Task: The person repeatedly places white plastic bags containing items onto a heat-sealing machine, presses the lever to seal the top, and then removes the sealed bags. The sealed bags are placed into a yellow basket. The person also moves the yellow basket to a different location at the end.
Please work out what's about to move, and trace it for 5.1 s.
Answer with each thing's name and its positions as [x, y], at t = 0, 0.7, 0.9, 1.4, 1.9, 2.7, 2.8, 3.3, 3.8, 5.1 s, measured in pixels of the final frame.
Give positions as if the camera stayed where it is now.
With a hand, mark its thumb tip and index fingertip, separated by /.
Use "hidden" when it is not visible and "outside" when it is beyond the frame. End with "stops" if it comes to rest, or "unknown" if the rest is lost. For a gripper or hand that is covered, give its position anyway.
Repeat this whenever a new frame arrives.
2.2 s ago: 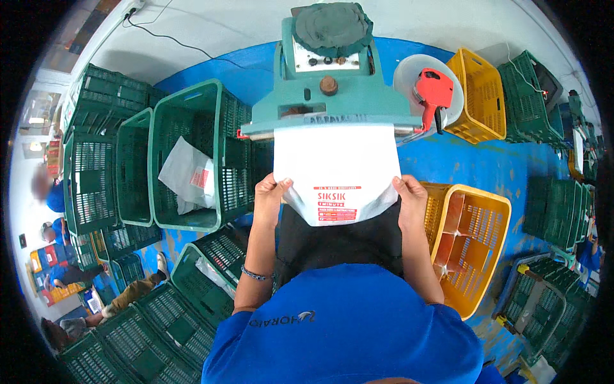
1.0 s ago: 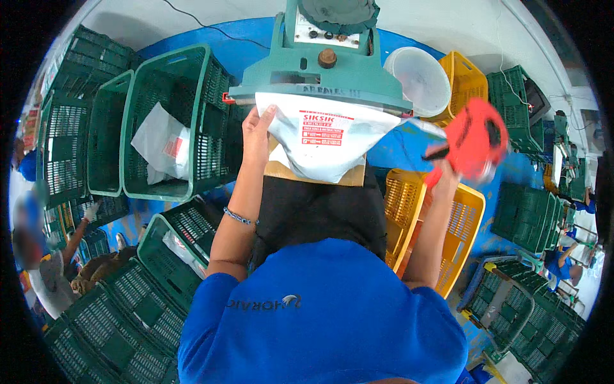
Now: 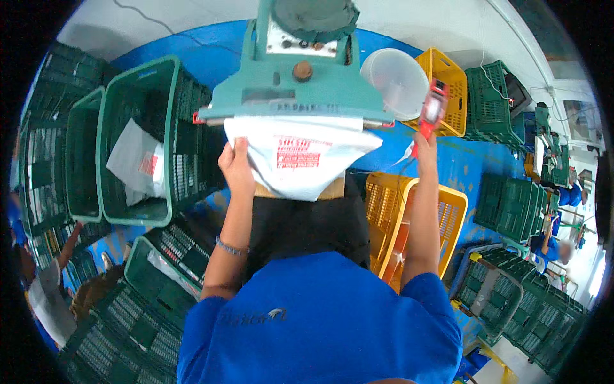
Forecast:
white plastic bag with red print: [299, 156] [300, 160] [301, 152] [305, 147] [302, 150] [298, 153] [298, 153] [296, 155] [296, 157] [295, 138]
red label gun: [433, 108] [403, 87] stops
left hand: [240, 139]/[246, 137] [239, 153]/[246, 149] [240, 158]/[243, 148] [285, 182]/[261, 159] [284, 182]/[262, 161] [282, 182]/[260, 162] [283, 183]/[261, 162] [286, 190]/[270, 172] [287, 193]/[268, 173] [286, 184]/[257, 158]
right hand: [413, 135]/[416, 128] [363, 172]/[366, 153] [315, 184]/[334, 156] [313, 184]/[332, 156] [312, 186]/[331, 157] [309, 189]/[331, 158] [308, 188]/[331, 158] [310, 192]/[323, 163] [309, 195]/[320, 166] [373, 128]/[370, 111]

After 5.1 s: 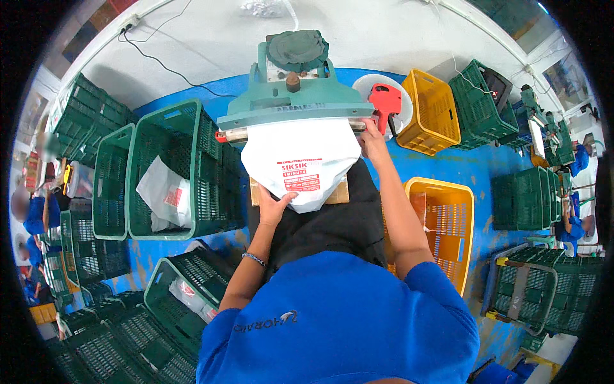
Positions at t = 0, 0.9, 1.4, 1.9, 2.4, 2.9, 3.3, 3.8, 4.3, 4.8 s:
white plastic bag with red print: [301, 161] [304, 163] [300, 164] [280, 164] [146, 170] [169, 199] [169, 199] [169, 199] [169, 199] hidden
yellow basket with red dividers: [438, 228] [438, 228] [438, 228] [438, 228] [439, 232] [432, 223] [433, 233] [437, 248] [440, 301] [438, 324]
left hand: [296, 194]/[269, 176] [240, 139]/[239, 129] [244, 165]/[253, 160] [222, 170]/[223, 184] [120, 179]/[131, 183] [213, 265]/[218, 267] [217, 300]/[221, 305] [190, 234]/[187, 226] [313, 187]/[317, 184] [366, 210]/[361, 217]
right hand: [362, 136]/[358, 124] [347, 153]/[345, 146] [339, 168]/[333, 164] [379, 176]/[369, 167] [401, 221]/[410, 216] [401, 220]/[410, 213] [397, 221]/[406, 213] [398, 180]/[398, 179] [410, 265]/[423, 252] [419, 310]/[421, 317]

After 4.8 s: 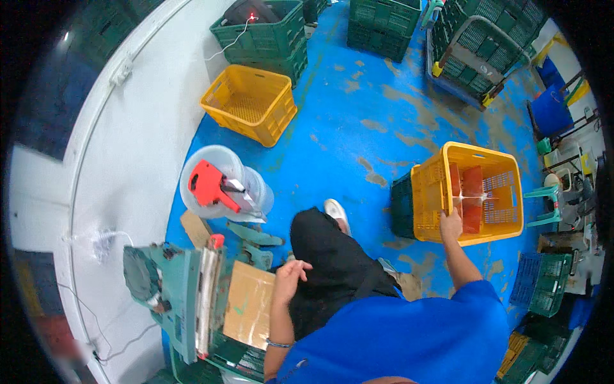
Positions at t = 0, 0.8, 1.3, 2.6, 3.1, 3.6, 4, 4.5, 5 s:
yellow basket with red dividers: [470, 194] [484, 191] [502, 191] [536, 143] [544, 125] [546, 115] [545, 105] [544, 94] [539, 80]
left hand: [302, 262]/[308, 268] [409, 178]/[408, 171] [445, 154]/[440, 142] [502, 125]/[497, 122] [518, 113]/[515, 111] [527, 105]/[523, 106] [529, 99]/[525, 99] [531, 90]/[528, 91] [526, 76]/[524, 77]
right hand: [443, 213]/[452, 211] [434, 220]/[441, 222] [441, 221]/[442, 216] [514, 172]/[513, 172] [530, 151]/[528, 151] [538, 138]/[537, 137] [539, 126]/[538, 126] [541, 113]/[540, 113] [537, 96]/[536, 97]

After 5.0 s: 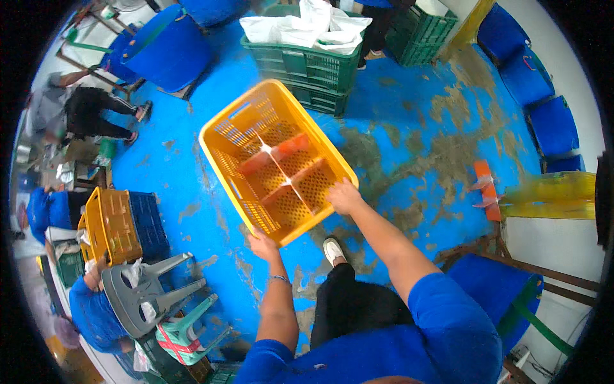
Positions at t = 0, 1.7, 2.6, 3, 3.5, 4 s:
yellow basket with red dividers: [277, 163] [192, 55] [184, 53] [194, 65] [207, 97] [228, 146]
green crate of open white bags: [303, 51] [325, 52] [316, 67] [314, 70] [325, 200] [330, 346]
left hand: [251, 226]/[254, 229] [226, 97]/[229, 107] [232, 91]/[231, 100] [233, 102]/[226, 92] [239, 125]/[243, 128] [313, 271]/[312, 263]
right hand: [335, 202]/[333, 200] [383, 63]/[390, 65] [353, 124]/[355, 128] [330, 119]/[340, 119] [333, 267]/[335, 265] [325, 381]/outside

